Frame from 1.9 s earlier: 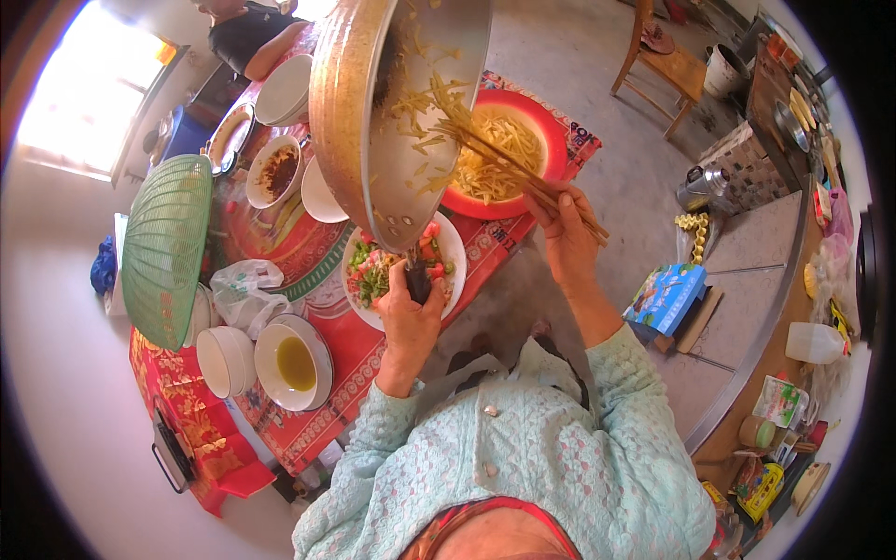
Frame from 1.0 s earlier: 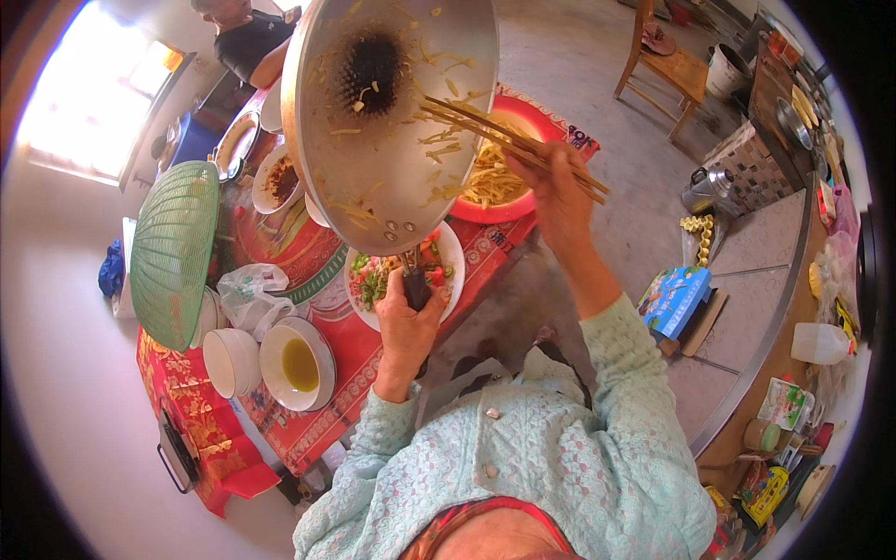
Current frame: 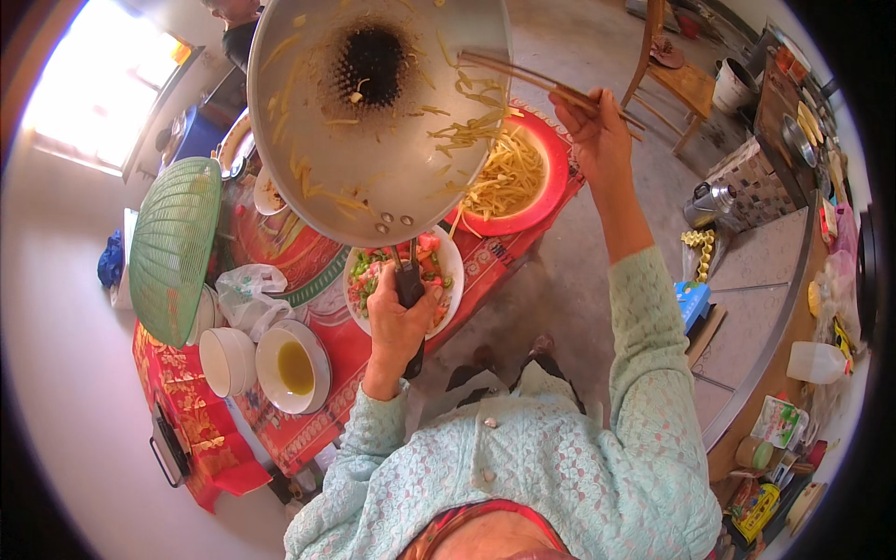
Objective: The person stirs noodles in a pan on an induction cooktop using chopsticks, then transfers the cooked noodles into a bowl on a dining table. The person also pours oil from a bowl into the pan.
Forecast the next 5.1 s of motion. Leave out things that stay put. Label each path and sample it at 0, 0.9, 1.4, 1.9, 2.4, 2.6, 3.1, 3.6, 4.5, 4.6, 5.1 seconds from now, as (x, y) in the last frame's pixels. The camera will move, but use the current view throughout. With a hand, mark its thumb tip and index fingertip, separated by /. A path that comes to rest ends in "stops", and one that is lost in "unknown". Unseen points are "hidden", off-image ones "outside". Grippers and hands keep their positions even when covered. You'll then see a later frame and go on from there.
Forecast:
silver wok with black handle: (379, 112) (400, 100) (402, 98) (379, 101) (384, 104) (379, 105) (376, 116) (397, 115) (424, 118) (421, 115) (411, 106)
pair of wooden chopsticks: (554, 87) (541, 158) (549, 199) (508, 220) (403, 242) (447, 254) (396, 214) (472, 243) (502, 244) (466, 276) (513, 222)
left hand: (434, 289)/(418, 279) (441, 267)/(425, 260) (434, 268)/(418, 260) (441, 276)/(427, 264) (447, 278)/(432, 262) (443, 279)/(430, 269) (441, 275)/(426, 269) (445, 275)/(430, 271) (442, 290)/(424, 274) stops
right hand: (608, 93)/(591, 96) (598, 156)/(581, 164) (594, 210)/(574, 209) (546, 251)/(523, 244) (471, 311)/(441, 294) (480, 289)/(460, 275) (440, 256)/(415, 238) (492, 278)/(476, 265) (504, 278)/(494, 258) (487, 311)/(473, 297) (534, 256)/(516, 241)

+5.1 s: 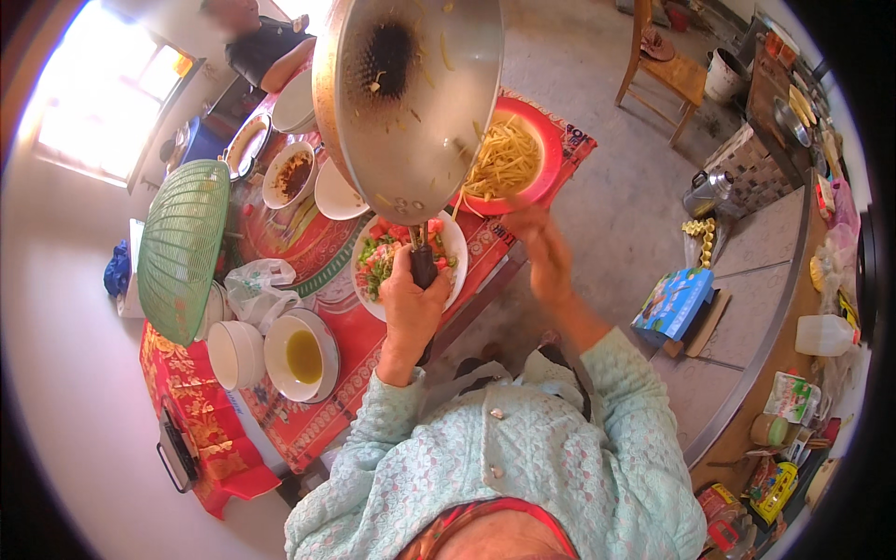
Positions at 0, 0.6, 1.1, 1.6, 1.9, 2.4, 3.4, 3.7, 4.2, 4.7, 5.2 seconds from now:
silver wok with black handle: (409, 98) (391, 115) (391, 123) (395, 119) (394, 123) (384, 124) (397, 110) (412, 101) (420, 101) (430, 95) (426, 77)
pair of wooden chopsticks: (510, 200) (494, 60) (407, 93) (459, 101) (414, 95) (443, 162) (531, 146) (536, 83) (489, 142) (556, 155) (538, 150)
left hand: (447, 271)/(427, 257) (439, 295)/(422, 290) (439, 305)/(425, 293) (444, 300)/(430, 291) (447, 297)/(432, 290) (442, 300)/(426, 289) (441, 285)/(427, 271) (443, 280)/(428, 269) (449, 281)/(434, 273) (452, 274)/(433, 258) (442, 256)/(425, 241)
right hand: (532, 230)/(514, 218) (541, 59)/(519, 64) (484, 69)/(448, 85) (500, 87)/(484, 108) (464, 84)/(447, 105) (486, 143)/(466, 147) (579, 135)/(555, 143) (582, 99)/(565, 103) (553, 140)/(530, 149) (597, 154)/(579, 159) (577, 144)/(565, 153)

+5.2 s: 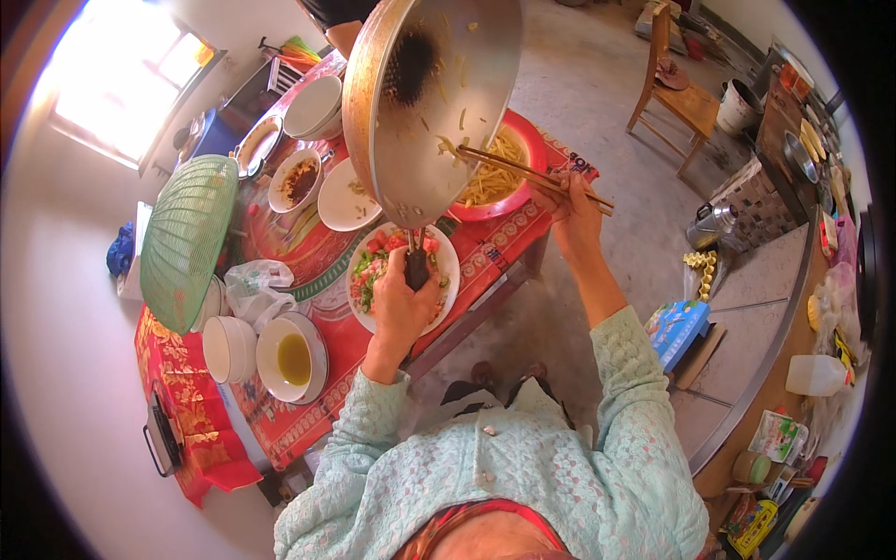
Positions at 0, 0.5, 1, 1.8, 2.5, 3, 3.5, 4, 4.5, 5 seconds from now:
silver wok with black handle: (431, 98) (406, 87) (367, 72) (348, 70) (384, 54) (737, 304) outside outside outside outside
pair of wooden chopsticks: (538, 178) (511, 149) (477, 155) (484, 142) (639, 185) (732, 480) outside outside outside outside
left hand: (434, 275)/(418, 260) (412, 259)/(396, 242) (400, 245)/(386, 238) (387, 241)/(368, 230) (454, 243)/(438, 238) (559, 442)/(573, 408) (542, 557)/(566, 545) outside outside outside
right hand: (577, 173)/(564, 182) (546, 146)/(527, 148) (515, 152)/(498, 154) (505, 131)/(493, 137) (700, 263)/(676, 271) outside/(687, 550) outside outside outside outside

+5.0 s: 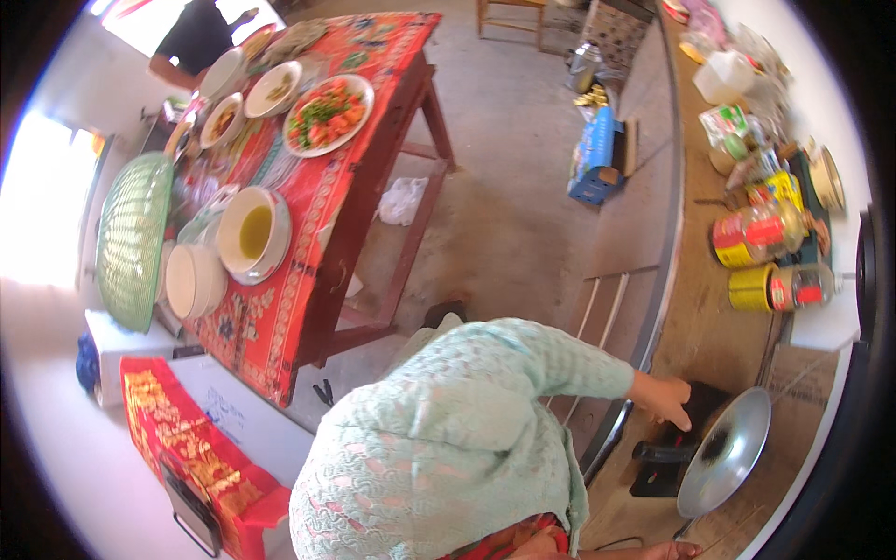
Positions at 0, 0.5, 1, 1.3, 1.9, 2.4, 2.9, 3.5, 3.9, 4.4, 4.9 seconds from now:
pair of wooden chopsticks: (728, 532) (752, 503) (777, 467) (771, 478) (738, 478) (727, 449) (693, 524) (649, 548) (647, 546) (644, 545) (638, 548)
white bowl of oil: (251, 232) (251, 232) (256, 229) (262, 200) (405, 158) (648, 273) (740, 367) (761, 409) (758, 416) stops
left hand: (684, 429)/(674, 411) (294, 254)/(303, 257) (257, 258)/(252, 242) (262, 239)/(256, 217) (375, 209)/(383, 180) (592, 286)/(616, 260) (708, 352)/(722, 338) (745, 393)/(752, 385) (748, 399)/(750, 392) stops
right hand: outside (746, 529)/(748, 519) (747, 530)/(749, 516) (741, 529)/(736, 525) (720, 527)/(707, 522) (714, 508)/(700, 505) outside outside unknown

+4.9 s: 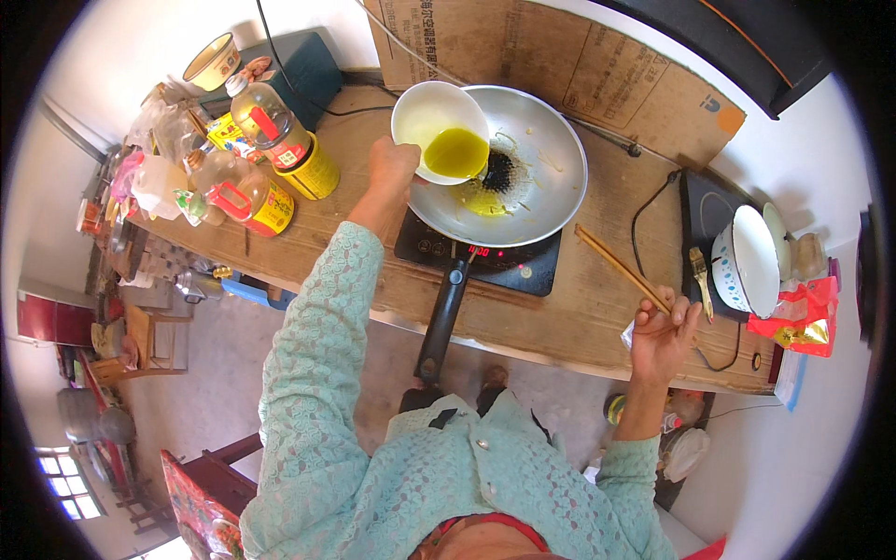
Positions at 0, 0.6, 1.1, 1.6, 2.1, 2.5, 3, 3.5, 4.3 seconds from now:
pair of wooden chopsticks: (631, 277) (625, 261) (612, 254) (617, 257) (615, 258) (613, 256) (590, 252) (542, 241) (516, 199)
white bowl of oil: (441, 133) (435, 127) (444, 134) (442, 135) (440, 134) (443, 131) (440, 125) (452, 122) (468, 124)
left hand: (416, 150)/(418, 142) (403, 139)/(403, 139) (402, 139)/(410, 150) (402, 130)/(397, 150) (403, 130)/(394, 141) (400, 138)/(407, 151) (401, 134)/(404, 142) (411, 133)/(415, 140) (426, 140)/(438, 146)
right hand: (701, 304)/(677, 323) (693, 281)/(666, 296) (669, 265)/(639, 274) (671, 271)/(642, 279) (671, 273)/(639, 280) (666, 267)/(635, 274) (623, 249)/(594, 264) (541, 246)/(541, 246) (519, 200)/(524, 199)

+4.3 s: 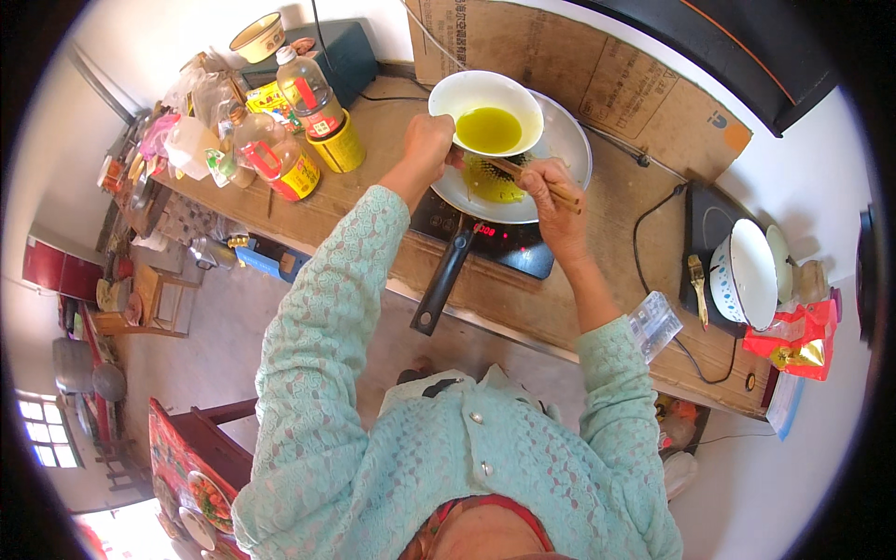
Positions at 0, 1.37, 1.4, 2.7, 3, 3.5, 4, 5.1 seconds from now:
pair of wooden chopsticks: (521, 176) (562, 164) (564, 166) (536, 191) (544, 188) (555, 187) (582, 181) (257, 368)
white bowl of oil: (486, 113) (457, 119) (457, 119) (474, 119) (476, 118) (483, 117) (481, 128) (204, 487)
left hand: (448, 123)/(458, 131) (426, 132)/(428, 136) (424, 133)/(427, 137) (439, 133)/(442, 136) (444, 130)/(449, 134) (452, 128)/(454, 134) (451, 142)/(451, 146) (218, 511)/(219, 500)
right hand: (523, 177)/(528, 178) (573, 169)/(558, 174) (581, 170)/(563, 176) (533, 180)/(528, 188) (543, 176)/(536, 185) (556, 178)/(551, 187) (596, 172)/(579, 179) (295, 344)/(307, 363)

